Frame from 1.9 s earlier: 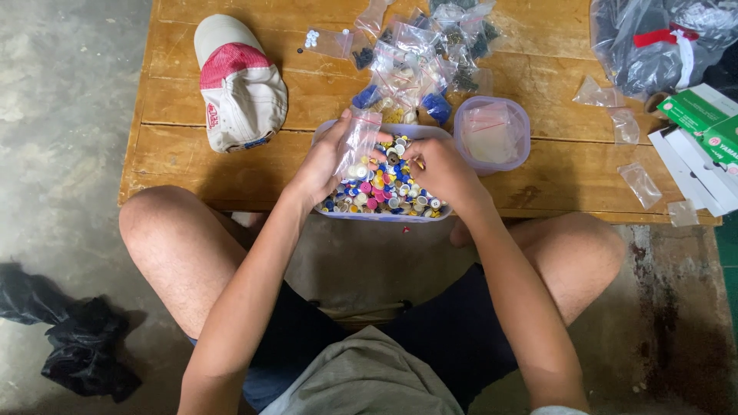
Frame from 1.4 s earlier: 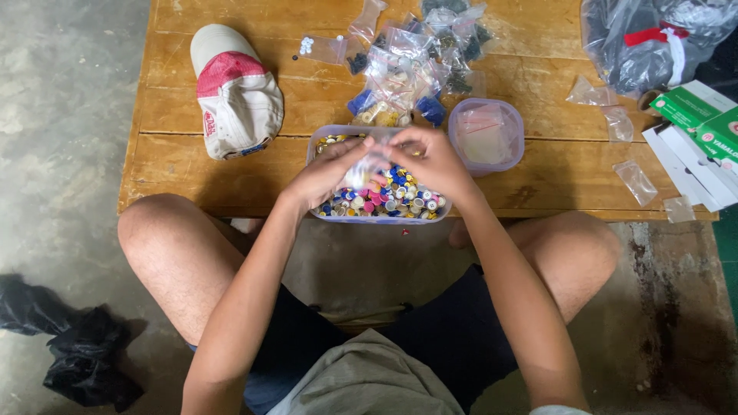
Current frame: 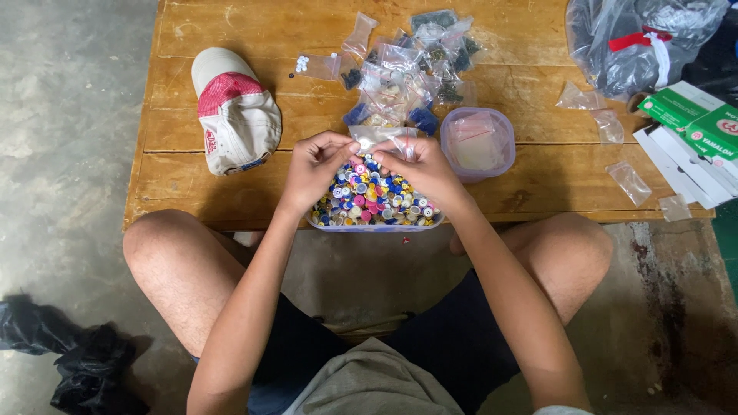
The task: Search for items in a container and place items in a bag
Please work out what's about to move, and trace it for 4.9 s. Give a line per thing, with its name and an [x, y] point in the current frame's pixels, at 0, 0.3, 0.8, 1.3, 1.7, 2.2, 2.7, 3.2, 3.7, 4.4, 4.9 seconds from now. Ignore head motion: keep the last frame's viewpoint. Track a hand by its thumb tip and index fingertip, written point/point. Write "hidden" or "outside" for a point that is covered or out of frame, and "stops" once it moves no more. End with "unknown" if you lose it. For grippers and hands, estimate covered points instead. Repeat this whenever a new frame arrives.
small clear zip bag: [381, 141] [385, 133] [370, 123] [375, 138] [370, 151] [358, 163] [350, 150] [356, 157] [358, 168] stops
bunch of white buttons: [364, 143] [373, 136] [367, 128] [397, 162] [395, 163] [384, 167] [386, 164] [389, 161] [382, 160] [371, 160] hidden
left hand: [359, 147]/[360, 141] [356, 146]/[358, 134] [340, 134]/[343, 121] [349, 145]/[358, 130] [368, 179]/[364, 144] [355, 170]/[361, 161] [359, 160]/[364, 140] [373, 150]/[372, 160] [381, 172]/[373, 177] [384, 173]/[383, 178] [379, 167]/[385, 174]
right hand: [375, 159]/[374, 147] [380, 153]/[377, 142] [401, 130]/[391, 127] [403, 139]/[384, 142] [388, 151]/[370, 151] [386, 168]/[375, 165] [399, 172]/[390, 163] [397, 163]/[386, 158] [380, 164]/[371, 158] [376, 163]/[371, 136] [374, 161]/[365, 152]

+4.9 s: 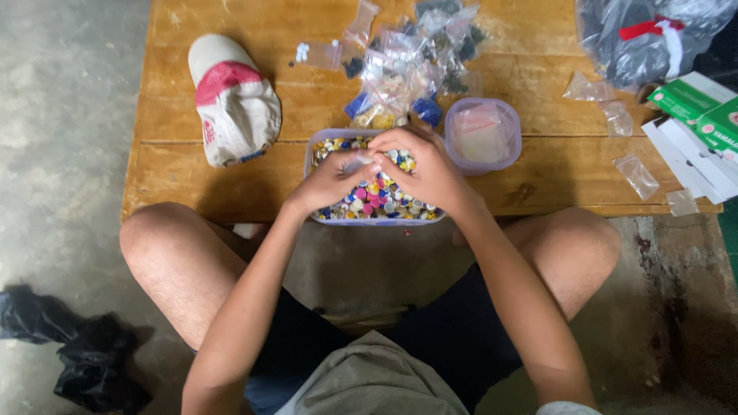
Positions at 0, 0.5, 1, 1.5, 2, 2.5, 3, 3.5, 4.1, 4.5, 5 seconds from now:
small clear zip bag: [359, 163] [367, 154] [368, 133] [380, 158] [371, 166] [366, 168] [369, 165] [373, 156] [377, 158] [354, 127] [347, 149]
white button: hidden hidden hidden hidden hidden hidden [410, 161] [390, 148] [391, 148] hidden hidden
left hand: [381, 163]/[387, 170] [386, 158]/[389, 158] [377, 139]/[377, 142] [395, 172]/[379, 160] [386, 186]/[373, 163] [380, 183]/[373, 162] [381, 184]/[373, 161] [384, 174]/[376, 152] [388, 175]/[378, 155] [364, 136]/[363, 129] [369, 165]/[346, 152]
right hand: [376, 156]/[366, 147] [382, 154]/[377, 143] [407, 160]/[400, 158] [396, 176]/[398, 176] [423, 188]/[417, 186] [415, 204]/[413, 193] [401, 170]/[393, 165] [398, 153]/[394, 140] [402, 150]/[385, 132] [399, 146]/[393, 146] [365, 193]/[363, 188]

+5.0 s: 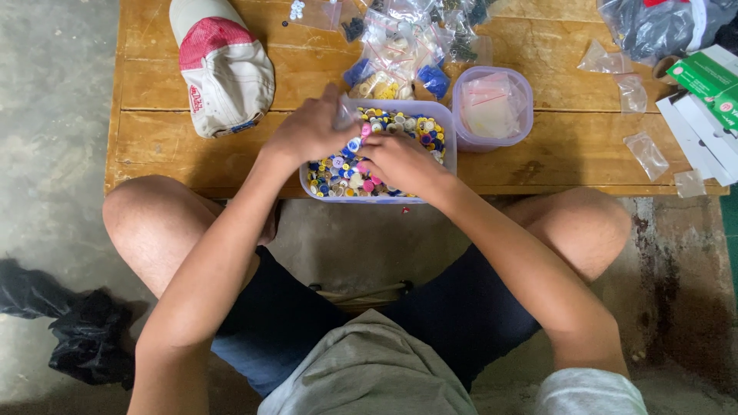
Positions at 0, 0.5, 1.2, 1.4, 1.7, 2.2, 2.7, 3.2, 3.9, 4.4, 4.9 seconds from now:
small clear zip bag: [345, 113] [356, 122] [359, 128] [363, 132] [362, 128] [364, 136] [354, 113] [361, 126] stops
white button: hidden hidden hidden hidden hidden hidden [383, 117] [366, 128] hidden hidden hidden
left hand: [369, 131]/[344, 116] [357, 138]/[354, 115] [357, 135]/[365, 116] [359, 137]/[368, 126] [357, 131]/[365, 121] [364, 144]/[369, 131] [376, 119]/[381, 112] [384, 139]/[378, 136] [389, 147]/[393, 138] [380, 156]/[390, 138] [386, 163]/[398, 135]
right hand: [364, 163]/[361, 157] [397, 155]/[395, 148] [402, 137]/[395, 133] [401, 139]/[396, 134] [393, 138]/[384, 127] [390, 137]/[389, 142] [383, 126]/[379, 114] [371, 130]/[364, 119] [377, 129]/[362, 111] [364, 143]/[366, 129] [371, 131]/[374, 122]

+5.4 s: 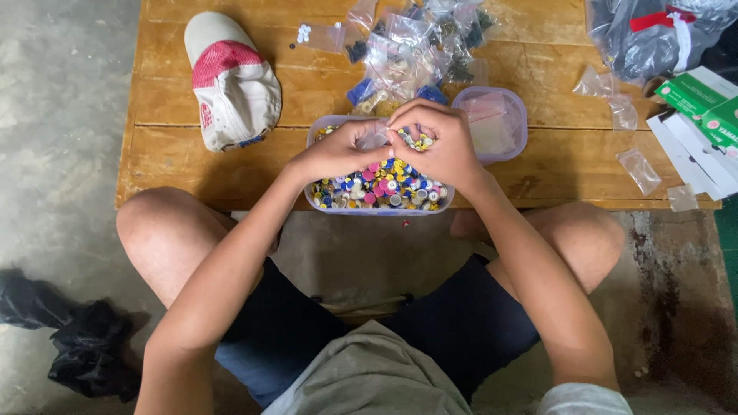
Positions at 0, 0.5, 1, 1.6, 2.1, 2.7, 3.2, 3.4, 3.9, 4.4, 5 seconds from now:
small clear zip bag: [374, 136] [361, 132] [368, 140] [373, 153] [359, 160] [371, 158] [367, 137] [364, 132] [364, 125] [357, 117] [357, 143]
left hand: [397, 150]/[405, 131] [374, 141]/[360, 128] [368, 144]/[374, 139] [365, 157]/[377, 148] [357, 164]/[354, 151] [361, 168]/[371, 154] [375, 147]/[379, 134] [373, 141]/[377, 128] [374, 132]/[380, 126] [370, 128]/[374, 129] [357, 153]/[355, 162]
right hand: [391, 131]/[389, 132] [404, 137]/[404, 129] [393, 157]/[388, 152] [401, 164]/[400, 157] [390, 159]/[388, 146] [382, 164]/[381, 154] [384, 147]/[379, 137] [387, 143]/[378, 129] [393, 134]/[381, 127] [397, 142]/[389, 133] [389, 190]/[381, 191]

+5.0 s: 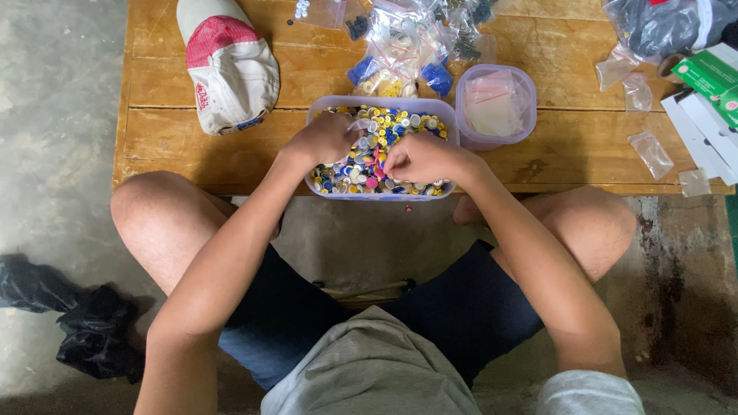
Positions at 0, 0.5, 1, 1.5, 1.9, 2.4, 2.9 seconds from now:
small clear zip bag: [359, 126] [349, 115] [379, 134] [377, 125] stops
white button: hidden hidden hidden [403, 152] [396, 116] [384, 116] hidden
left hand: [358, 136]/[356, 145] [346, 124]/[347, 120] [377, 136]/[388, 139] [376, 132]/[385, 137] [385, 122]/[378, 123] [392, 122]/[384, 134] [396, 135]/[395, 137]
right hand: [392, 175]/[383, 176] [421, 145]/[420, 132] [422, 183]/[418, 168] [411, 162]/[408, 166] [401, 118]/[396, 113] [394, 113]/[386, 108] [390, 115]/[382, 109]

